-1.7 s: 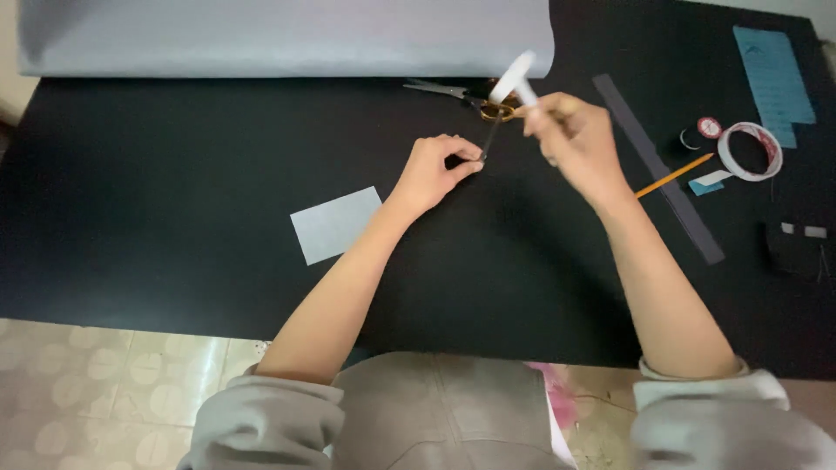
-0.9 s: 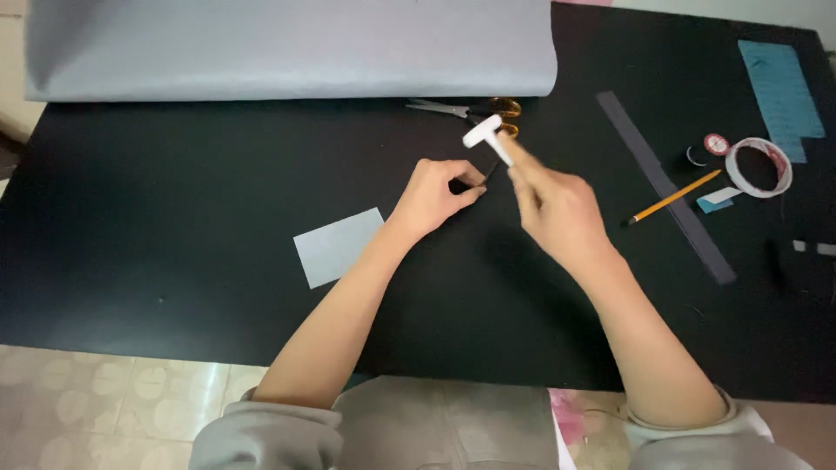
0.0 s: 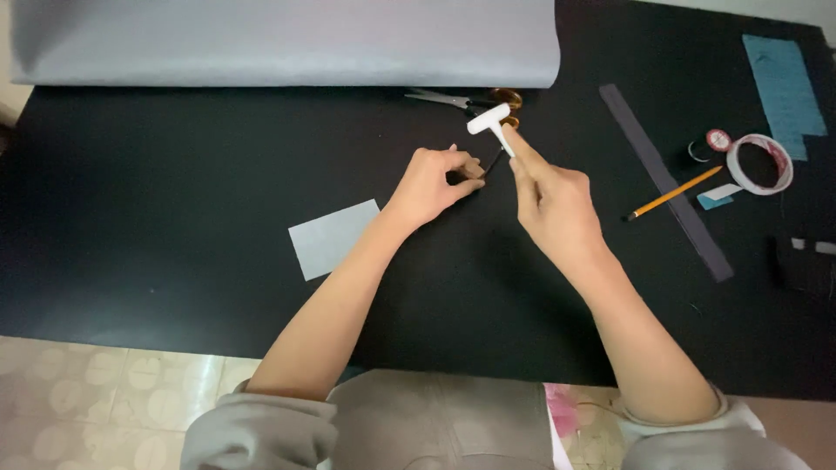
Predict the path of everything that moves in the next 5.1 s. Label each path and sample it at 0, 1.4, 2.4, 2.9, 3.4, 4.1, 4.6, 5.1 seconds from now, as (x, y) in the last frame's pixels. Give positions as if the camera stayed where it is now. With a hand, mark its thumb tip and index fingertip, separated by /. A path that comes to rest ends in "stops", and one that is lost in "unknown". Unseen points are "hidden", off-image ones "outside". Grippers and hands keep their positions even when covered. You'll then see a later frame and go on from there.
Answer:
small white mallet: (496, 129) (495, 131) (539, 133) (489, 158) (481, 165) (489, 161) (540, 143) (517, 193)
thin dark metal punch: (492, 164) (491, 165) (496, 173) hidden hidden hidden (507, 184) (527, 185)
right hand: (519, 166)/(507, 129) (532, 165)/(523, 127) (507, 161)/(533, 130) (497, 175)/(498, 184) (501, 178)/(499, 183) (501, 179)/(503, 183) (523, 162)/(529, 167) (516, 189)/(517, 178)

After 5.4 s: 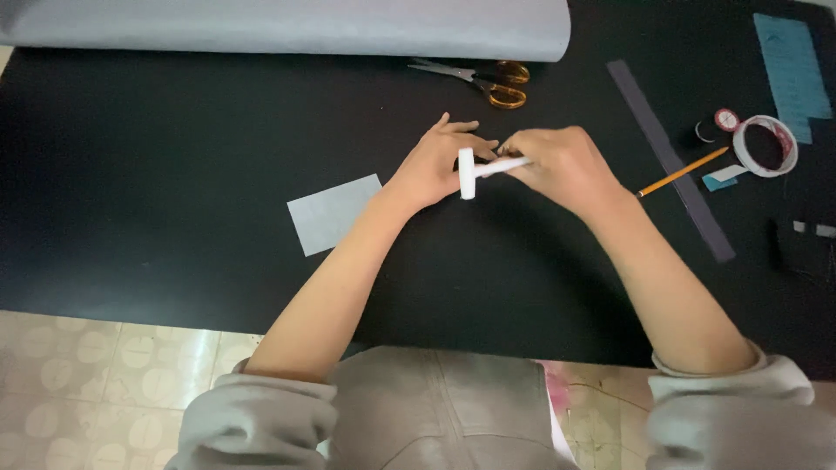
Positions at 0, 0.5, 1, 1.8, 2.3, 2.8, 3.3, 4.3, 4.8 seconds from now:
small white mallet: (483, 170) (471, 148) (490, 144) (496, 132) (528, 78) (498, 105) (534, 78) (528, 86) (506, 102)
thin dark metal punch: (520, 157) (498, 147) (510, 147) (520, 138) (499, 131) (499, 142) stops
left hand: (494, 176)/(495, 159) (489, 169)/(493, 156) (483, 170)/(486, 160) (508, 165)/(498, 149) (495, 159)/(492, 150) stops
right hand: (501, 167)/(503, 158) (496, 150)/(509, 152) (499, 154)/(506, 157) (496, 146)/(509, 150) (550, 121)/(545, 78) (522, 146)/(504, 111) (550, 134)/(545, 84) (545, 141)/(543, 87) (549, 140)/(540, 93)

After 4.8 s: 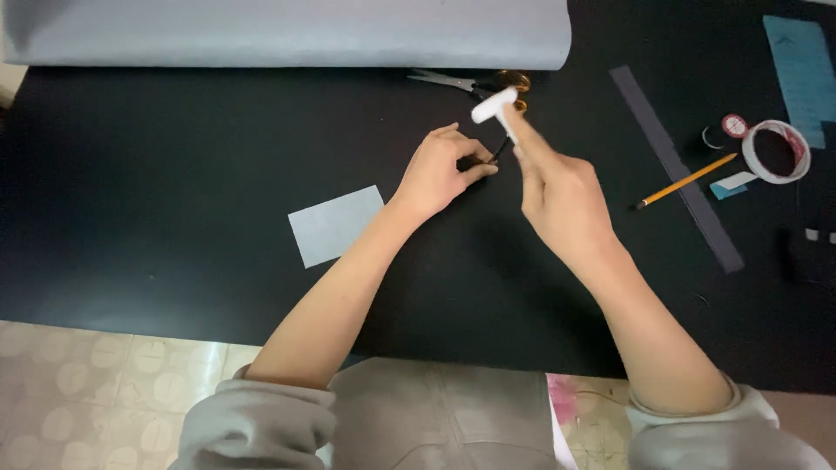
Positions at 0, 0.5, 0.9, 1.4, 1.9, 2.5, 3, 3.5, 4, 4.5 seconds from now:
small white mallet: (502, 115) (497, 120) (496, 120) (499, 121) (502, 113) (499, 144) (504, 139) (492, 152) stops
left hand: (498, 172)/(493, 162) (498, 173)/(493, 164) (497, 171)/(492, 162) (500, 172)/(495, 164) (498, 171)/(493, 164) (499, 174)/(487, 167) (487, 175)/(491, 165) (483, 177)/(488, 165) (485, 179)/(483, 177) (473, 173)/(489, 175)
right hand: (546, 152)/(536, 105) (542, 150)/(536, 100) (520, 165)/(506, 120) (540, 152)/(535, 104) (524, 162)/(513, 119) (485, 155)/(496, 148) (505, 152)/(512, 164) (499, 161)/(500, 173) (493, 163)/(497, 182) (494, 158)/(505, 180)

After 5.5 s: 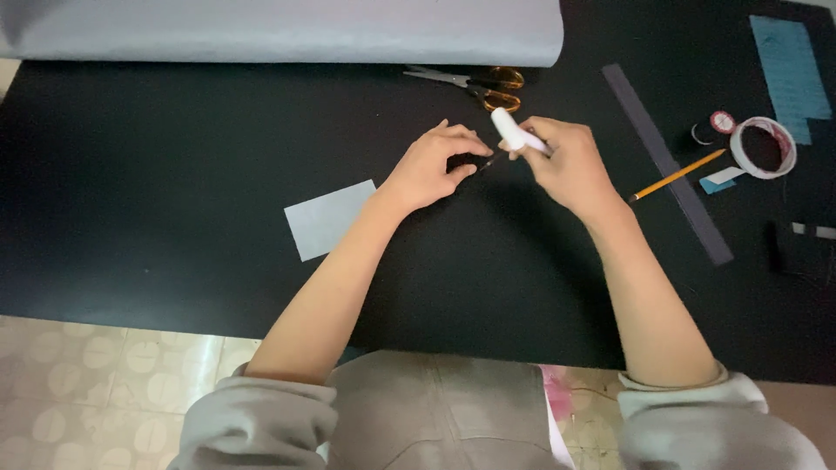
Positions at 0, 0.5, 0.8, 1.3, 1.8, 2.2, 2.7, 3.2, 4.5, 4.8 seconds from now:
small white mallet: (519, 136) (527, 133) (486, 171) (461, 141) (470, 132) (479, 126) (483, 133) (526, 79) (520, 83) (517, 84)
thin dark metal punch: (494, 158) (499, 155) (493, 150) (483, 142) stops
left hand: (480, 167)/(492, 154) (475, 166)/(489, 144) (470, 167)/(488, 141) (465, 165)/(473, 133) (466, 166)/(483, 144) (466, 166)/(486, 148) (486, 162)/(486, 152) (474, 167)/(474, 162) stops
right hand: (514, 145)/(511, 145) (517, 143)/(519, 143) (494, 164)/(495, 159) (488, 145)/(492, 148) (488, 147)/(488, 145) (488, 140)/(477, 141) (488, 146)/(494, 123) (561, 132)/(547, 91) (547, 143)/(540, 105) (537, 147)/(534, 110)

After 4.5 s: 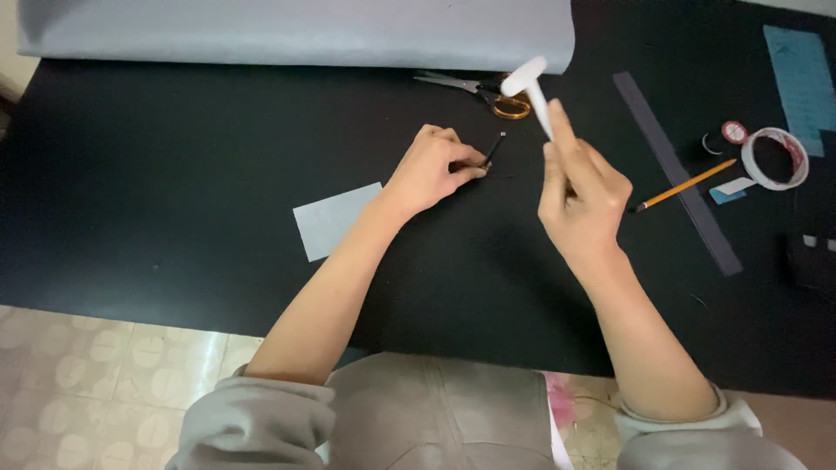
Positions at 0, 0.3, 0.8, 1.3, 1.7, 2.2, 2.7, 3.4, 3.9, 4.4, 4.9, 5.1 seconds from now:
small white mallet: (532, 90) (528, 91) (530, 92) (504, 110) (527, 92) (533, 89) (507, 140) (497, 143) (504, 137) (496, 140) (473, 162) (481, 157)
thin dark metal punch: (494, 149) (494, 151) (492, 154) (494, 154) (494, 153) (494, 151) (509, 165) stops
left hand: (485, 173)/(485, 166) (486, 176)/(485, 166) (486, 175)/(485, 168) (486, 177)/(489, 167) (487, 176)/(489, 168) (487, 176)/(491, 167) (507, 186)/(510, 175) (484, 176)/(489, 166) (486, 176)/(494, 165) (487, 176)/(491, 166) (482, 175)/(489, 160) (483, 175)/(487, 159)
right hand: (557, 150)/(551, 113) (547, 155)/(544, 118) (549, 156)/(547, 120) (528, 162)/(518, 137) (526, 164)/(519, 125) (547, 151)/(549, 111) (511, 158)/(515, 155) (517, 160)/(511, 162) (513, 146)/(513, 158) (514, 144)/(511, 158) (501, 158)/(506, 169) (505, 157)/(503, 170)

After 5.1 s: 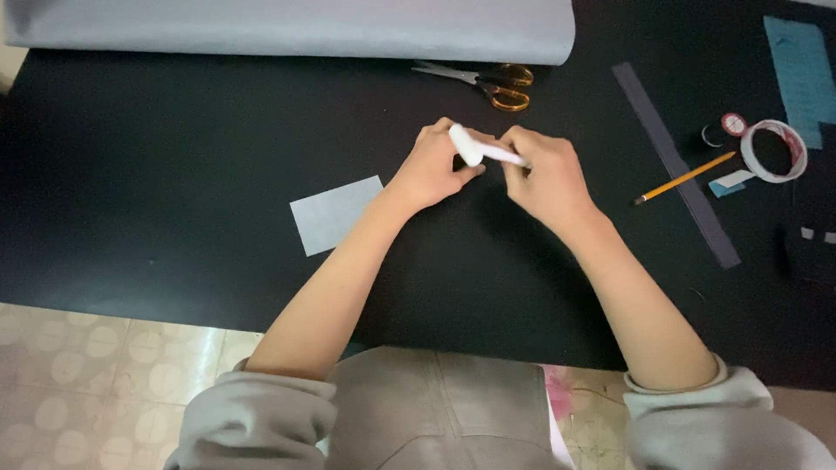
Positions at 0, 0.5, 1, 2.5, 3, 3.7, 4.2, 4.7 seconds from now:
small white mallet: (481, 149) (510, 127) (537, 136) (468, 148) (479, 147) (485, 147) stops
left hand: (483, 167)/(486, 151) (498, 167)/(498, 166) (479, 156)/(497, 154) (480, 155)/(490, 151) (480, 156)/(491, 151) (501, 170)/(500, 153) stops
right hand: (504, 149)/(503, 162) (503, 136)/(504, 124) (520, 150)/(521, 161) (498, 153)/(517, 156) (506, 153)/(509, 156) (512, 149)/(509, 163) stops

